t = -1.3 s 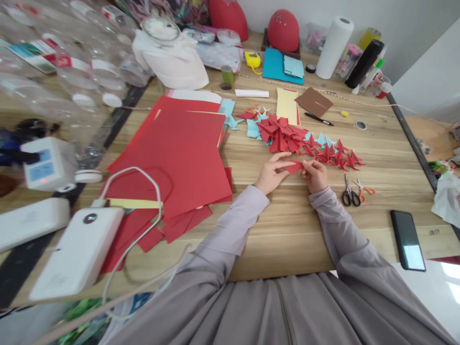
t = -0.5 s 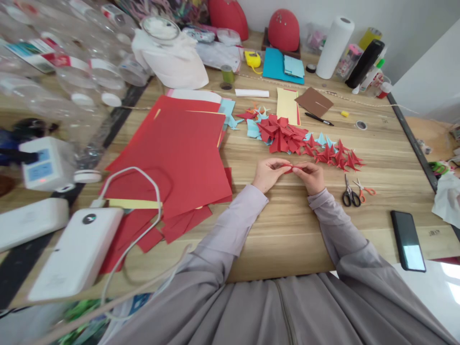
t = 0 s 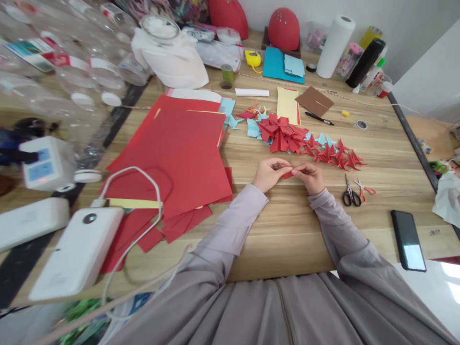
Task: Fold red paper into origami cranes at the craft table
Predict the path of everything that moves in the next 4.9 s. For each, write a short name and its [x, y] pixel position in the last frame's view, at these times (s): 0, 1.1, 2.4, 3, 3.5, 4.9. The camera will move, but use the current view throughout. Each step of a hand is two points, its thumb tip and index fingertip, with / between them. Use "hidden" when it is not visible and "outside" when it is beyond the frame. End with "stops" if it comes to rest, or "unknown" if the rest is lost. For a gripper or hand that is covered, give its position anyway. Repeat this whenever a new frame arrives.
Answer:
red origami paper crane: [289, 172] [289, 174] [290, 160] [288, 167] [287, 170] [297, 164]
left hand: [294, 168]/[290, 166] [294, 169]/[291, 164] [288, 159]/[284, 151] [292, 170]/[290, 154] [290, 168]/[293, 157] [292, 164]/[292, 156]
right hand: [291, 172]/[295, 172] [295, 168]/[296, 172] [294, 168]/[297, 165] [295, 167]/[295, 162] [292, 169]/[292, 164] [302, 161]/[301, 166]

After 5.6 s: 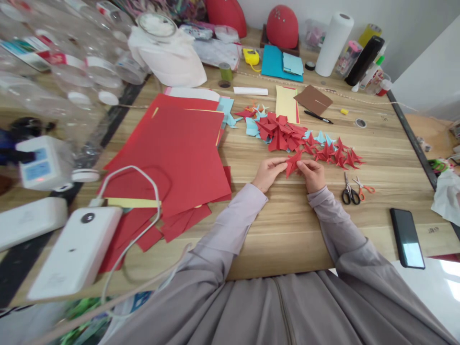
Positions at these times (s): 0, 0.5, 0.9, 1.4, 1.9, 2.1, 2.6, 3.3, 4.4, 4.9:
red origami paper crane: [293, 164] [291, 166] [293, 165] [294, 168] [289, 176] [289, 175] [288, 173] [290, 170] stops
left hand: [291, 165]/[292, 160] [291, 168]/[285, 159] [292, 167]/[284, 159] [295, 168]/[288, 160] [294, 168]/[290, 165] [293, 167]/[290, 165] [286, 156]/[288, 160] [291, 164]/[287, 161] [292, 167]/[287, 164] [294, 167]/[289, 163]
right hand: [297, 162]/[296, 165] [291, 167]/[296, 168] [293, 165]/[297, 168] [291, 169]/[299, 172] [287, 173]/[293, 175] [287, 172]/[293, 174] [286, 174]/[289, 175] [294, 165]/[297, 173] [292, 167]/[295, 170] [292, 166]/[294, 170]

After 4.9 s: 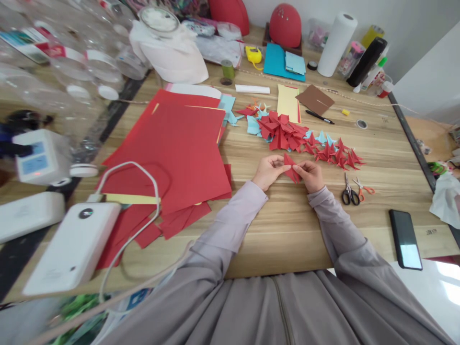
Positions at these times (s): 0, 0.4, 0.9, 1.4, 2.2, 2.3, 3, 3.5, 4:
left hand: [295, 167]/[290, 162] [285, 156]/[283, 159] [290, 162]/[286, 158] [291, 165]/[286, 161] [293, 167]/[287, 164] [293, 167]/[287, 165] [296, 169]/[288, 166] [294, 167]/[286, 163] [293, 166]/[285, 162]
right hand: [293, 166]/[295, 169] [293, 167]/[292, 157] [291, 169]/[289, 166] [290, 169]/[291, 168] [294, 165]/[299, 170] [294, 165]/[299, 168] [294, 164]/[297, 168] [293, 165]/[293, 169] [292, 166]/[293, 169]

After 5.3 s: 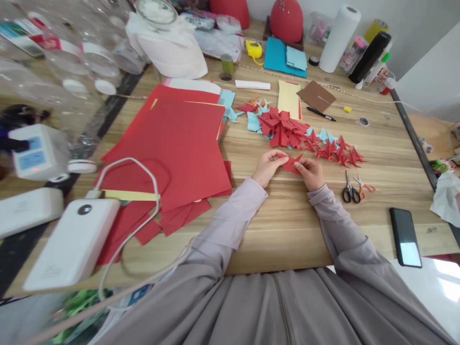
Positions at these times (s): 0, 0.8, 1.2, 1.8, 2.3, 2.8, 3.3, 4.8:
left hand: [291, 159]/[287, 158] [294, 165]/[290, 154] [297, 168]/[290, 152] [295, 167]/[291, 150] [295, 167]/[290, 150] [295, 167]/[290, 151] [296, 173]/[294, 154] [295, 164]/[290, 152]

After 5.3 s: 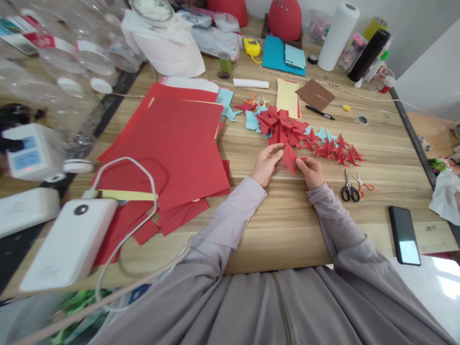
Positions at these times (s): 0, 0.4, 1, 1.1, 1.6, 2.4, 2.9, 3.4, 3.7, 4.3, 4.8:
red origami paper crane: [289, 158] [294, 153] [298, 159] [298, 159] [299, 164] stops
left hand: [285, 151]/[284, 145] [286, 164]/[290, 157] [290, 168]/[295, 164] [292, 169]/[297, 163] [295, 163]/[293, 161] [293, 159]/[288, 160] [291, 158]/[286, 160] [291, 158]/[285, 160] [290, 158]/[285, 160] [292, 158]/[286, 160] [294, 162]/[286, 161]
right hand: [296, 158]/[294, 165] [299, 157]/[297, 161] [299, 158]/[299, 163] [299, 158]/[299, 162] [297, 160]/[295, 160] [292, 163]/[292, 168] stops

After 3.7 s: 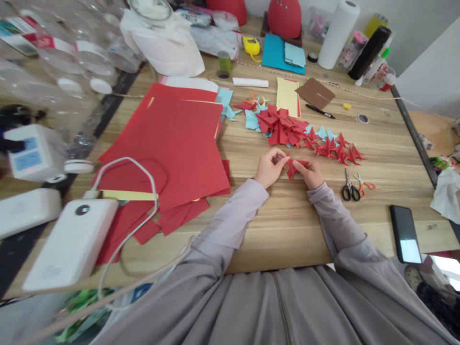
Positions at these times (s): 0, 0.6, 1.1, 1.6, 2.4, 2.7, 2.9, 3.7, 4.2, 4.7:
left hand: [290, 157]/[286, 160] [293, 157]/[286, 160] [294, 161]/[287, 160] [294, 163]/[286, 157] [297, 169]/[293, 157] [298, 170]/[295, 159] [294, 174]/[296, 158] [291, 168]/[292, 159] [289, 167]/[289, 158] [290, 166]/[287, 159]
right hand: [292, 162]/[290, 168] [289, 165]/[290, 168] [290, 165]/[290, 167] [289, 167]/[292, 170] [293, 168]/[293, 170] [292, 170]/[292, 171] [292, 172]/[291, 176] [290, 167]/[290, 173] [290, 170]/[288, 169] [286, 170]/[286, 171]

